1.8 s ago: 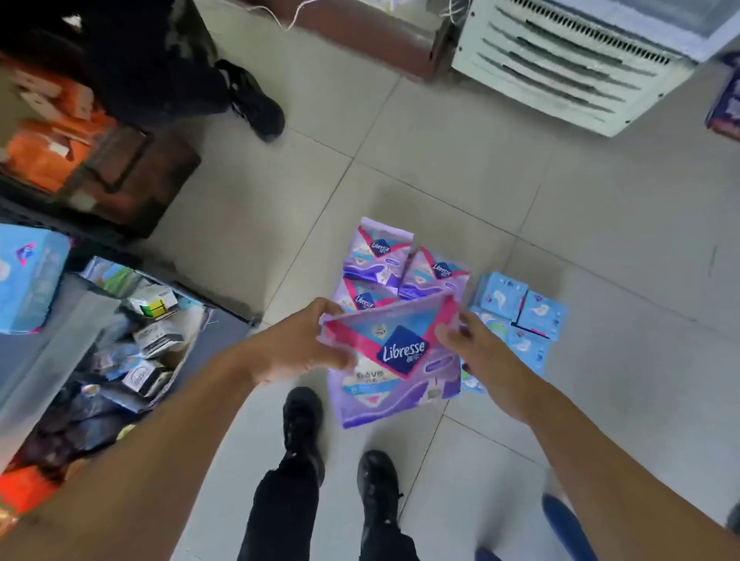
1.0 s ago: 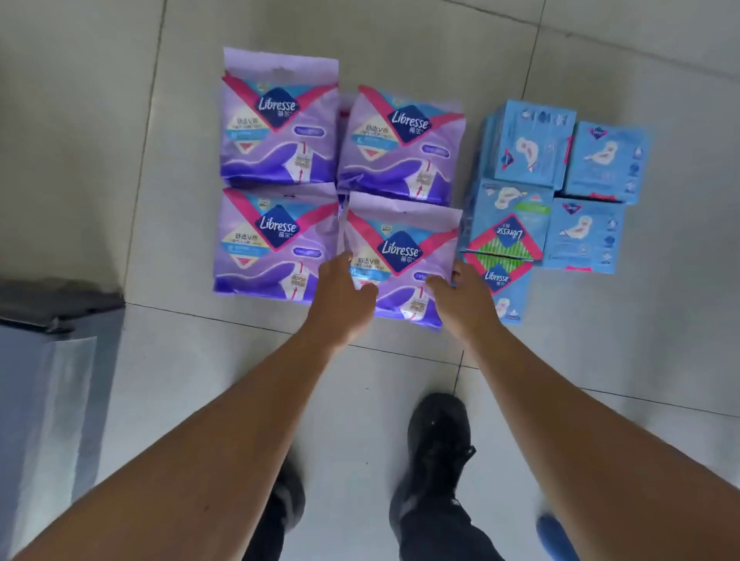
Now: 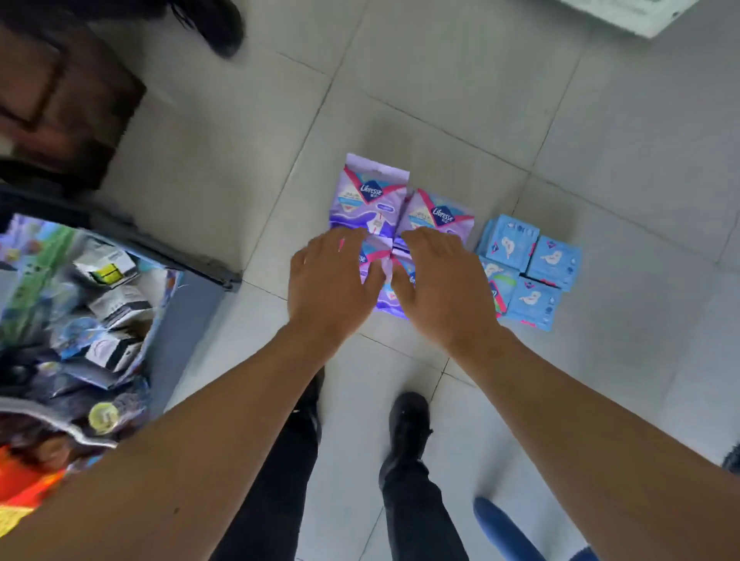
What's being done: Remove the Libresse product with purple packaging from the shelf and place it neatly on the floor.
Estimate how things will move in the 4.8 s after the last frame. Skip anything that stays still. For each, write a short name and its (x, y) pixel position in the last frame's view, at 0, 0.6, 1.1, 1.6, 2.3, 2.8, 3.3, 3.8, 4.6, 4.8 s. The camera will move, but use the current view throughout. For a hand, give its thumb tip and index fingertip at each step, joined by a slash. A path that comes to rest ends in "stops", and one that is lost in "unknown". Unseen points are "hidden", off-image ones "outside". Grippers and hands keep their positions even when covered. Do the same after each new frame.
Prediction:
purple Libresse pack: hidden outside outside outside outside (320, 362) (417, 335) (418, 279) (410, 294) (410, 294)
left hand: (375, 259)/(361, 235) outside outside outside outside (284, 390)/(208, 329) (386, 342)/(365, 316) (396, 291)/(386, 270) (391, 296)/(381, 275) (382, 293)/(370, 265)
right hand: (397, 267)/(407, 244) outside outside outside outside (363, 390)/(398, 317) (437, 355)/(454, 348) (426, 301)/(441, 290) (419, 303)/(437, 288) (406, 310)/(419, 285)

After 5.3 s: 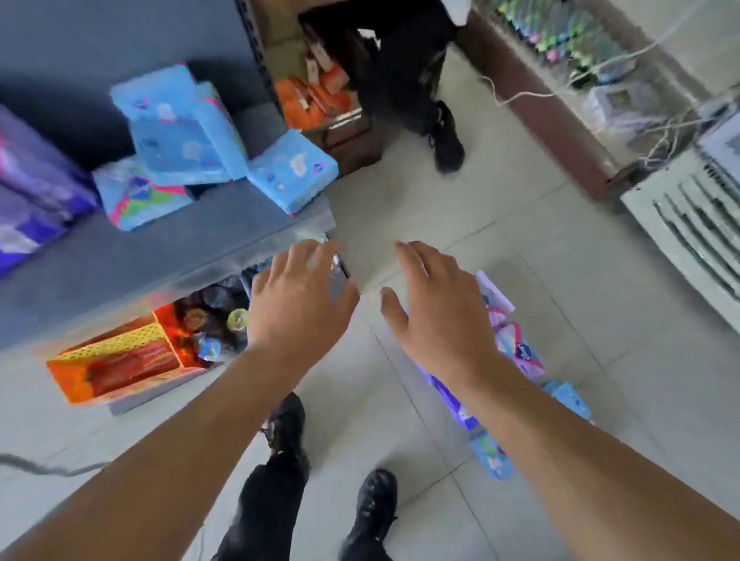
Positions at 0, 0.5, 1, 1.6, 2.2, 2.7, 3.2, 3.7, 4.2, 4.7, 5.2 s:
blue Libresse box: (222, 130) (222, 130) (210, 115) (256, 208) (578, 335) (600, 447) (527, 483) (503, 452) stops
left hand: (350, 281)/(333, 244) (136, 253)/(109, 218) (161, 185)/(149, 160) (229, 199)/(224, 185) (547, 316)/(552, 296) (591, 423)/(599, 405) (523, 469)/(516, 458) (496, 454)/(499, 447) (526, 440)/(525, 425) (531, 307)/(520, 274) (283, 225)/(255, 191)
right hand: (387, 289)/(397, 249) (181, 212)/(209, 159) (203, 140)/(220, 133) (294, 219)/(316, 186) (623, 345)/(639, 339) (625, 474)/(629, 462) (546, 505)/(549, 502) (510, 471)/(511, 465) (543, 468)/(551, 457) (607, 335)/(601, 302) (346, 234)/(354, 187)

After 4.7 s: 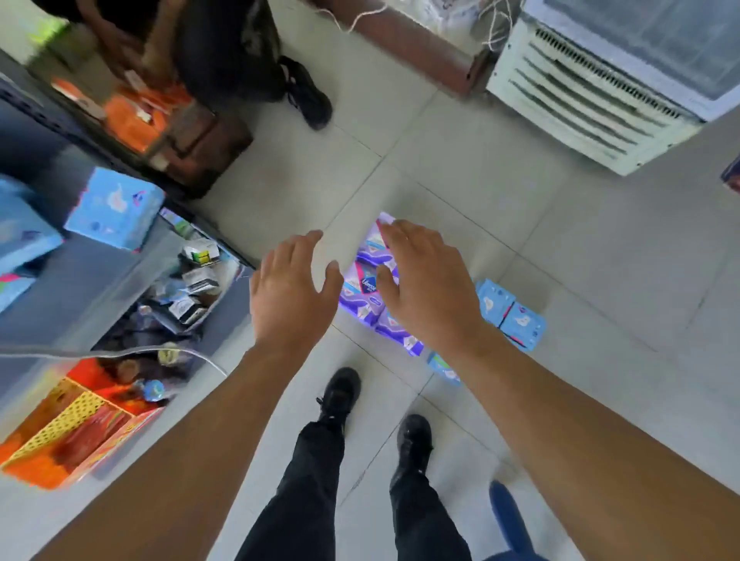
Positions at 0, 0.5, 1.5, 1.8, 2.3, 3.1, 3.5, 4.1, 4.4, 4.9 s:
blue Libresse box: (114, 208) (114, 208) (171, 183) (291, 203) (488, 317) (493, 399) (480, 380) (474, 376) stops
left hand: (329, 264)/(316, 237) (75, 286)/(36, 266) (143, 211)/(113, 183) (246, 192)/(246, 199) (465, 314)/(464, 292) (476, 383)/(475, 372) (465, 377)/(467, 363) (480, 360)/(477, 342) (448, 306)/(437, 282) (137, 280)/(114, 257)
right hand: (385, 266)/(387, 234) (132, 272)/(123, 226) (201, 175)/(193, 178) (312, 181)/(309, 199) (513, 328)/(517, 307) (501, 410)/(509, 406) (488, 389)/(493, 388) (509, 372)/(513, 359) (485, 308)/(488, 289) (203, 264)/(201, 231)

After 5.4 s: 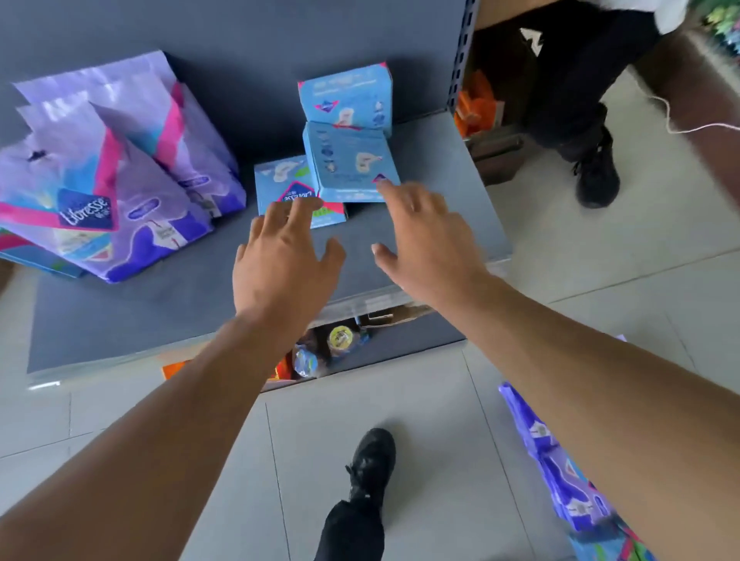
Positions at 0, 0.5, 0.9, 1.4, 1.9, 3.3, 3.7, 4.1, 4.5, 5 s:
blue Libresse box: (350, 161) (343, 156) (421, 215) outside outside outside stops
left hand: (332, 236)/(316, 196) (307, 217)/(296, 173) (402, 226)/(390, 184) outside outside outside outside outside (564, 431)/(548, 367) (278, 262)/(264, 219)
right hand: (374, 241)/(383, 179) (365, 194)/(355, 158) (454, 206)/(443, 166) outside outside outside outside outside (655, 483)/(678, 412) (328, 252)/(358, 208)

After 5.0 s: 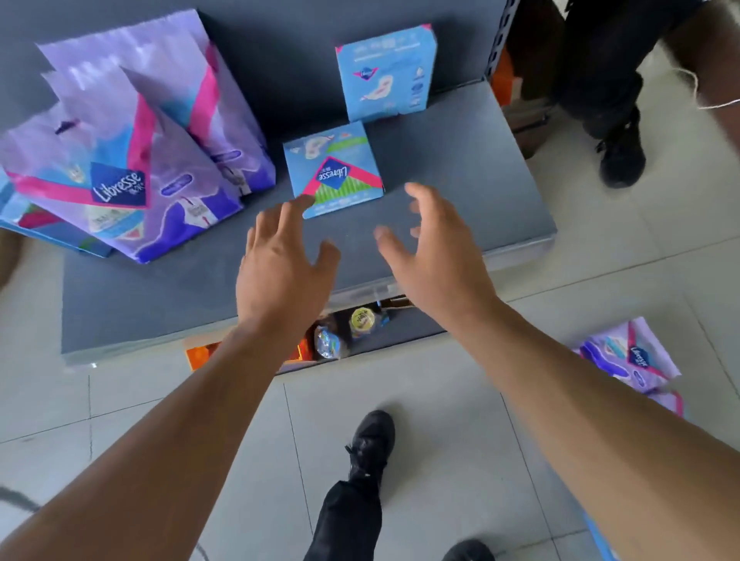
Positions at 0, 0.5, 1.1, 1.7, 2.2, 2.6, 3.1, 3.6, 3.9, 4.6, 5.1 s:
blue Libresse box: (333, 170) (357, 168) (626, 336) outside outside (569, 538) stops
blue Libresse box: (386, 74) (386, 74) (386, 74) (386, 74) (386, 74) (386, 74) (386, 74) (386, 74) (386, 74) (420, 84) outside
left hand: (324, 240)/(308, 194) (315, 179)/(287, 165) (630, 329)/(614, 306) outside outside/(581, 551) (586, 554)/(586, 537) outside (631, 345)/(605, 273) (391, 201)/(364, 155) (389, 122)/(365, 90) outside
right hand: (378, 229)/(407, 183) (373, 162)/(387, 155) outside outside outside outside outside outside (484, 198)/(510, 133) (449, 98)/(451, 72) outside

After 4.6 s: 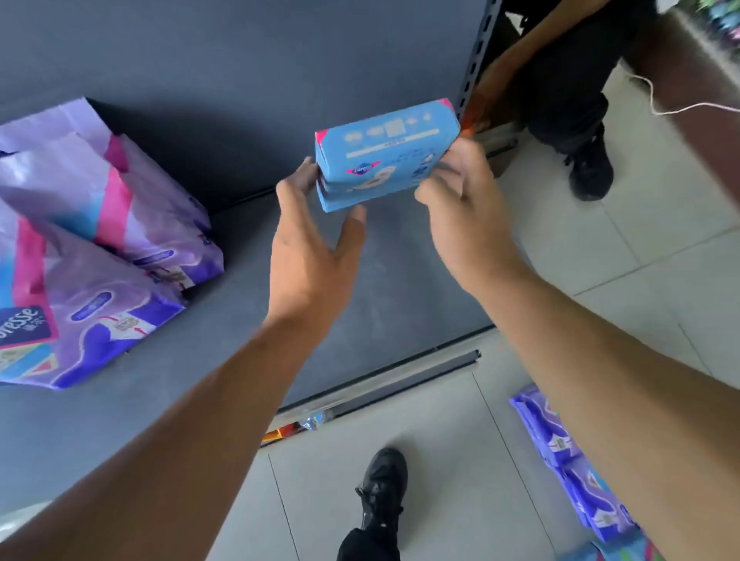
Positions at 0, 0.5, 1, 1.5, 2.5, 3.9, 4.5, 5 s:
blue Libresse box: (386, 154) outside outside outside outside hidden hidden hidden
purple Libresse pack: (52, 298) (52, 298) (52, 298) (52, 298) (52, 298) (52, 298) (32, 292) (275, 394)
left hand: (354, 209)/(320, 172) outside outside outside outside outside (34, 367)/outside (181, 450)/(137, 413)
right hand: (423, 180)/(422, 146) outside outside outside outside (68, 548)/(79, 421) (86, 329)/(122, 273) (313, 457)/(344, 428)

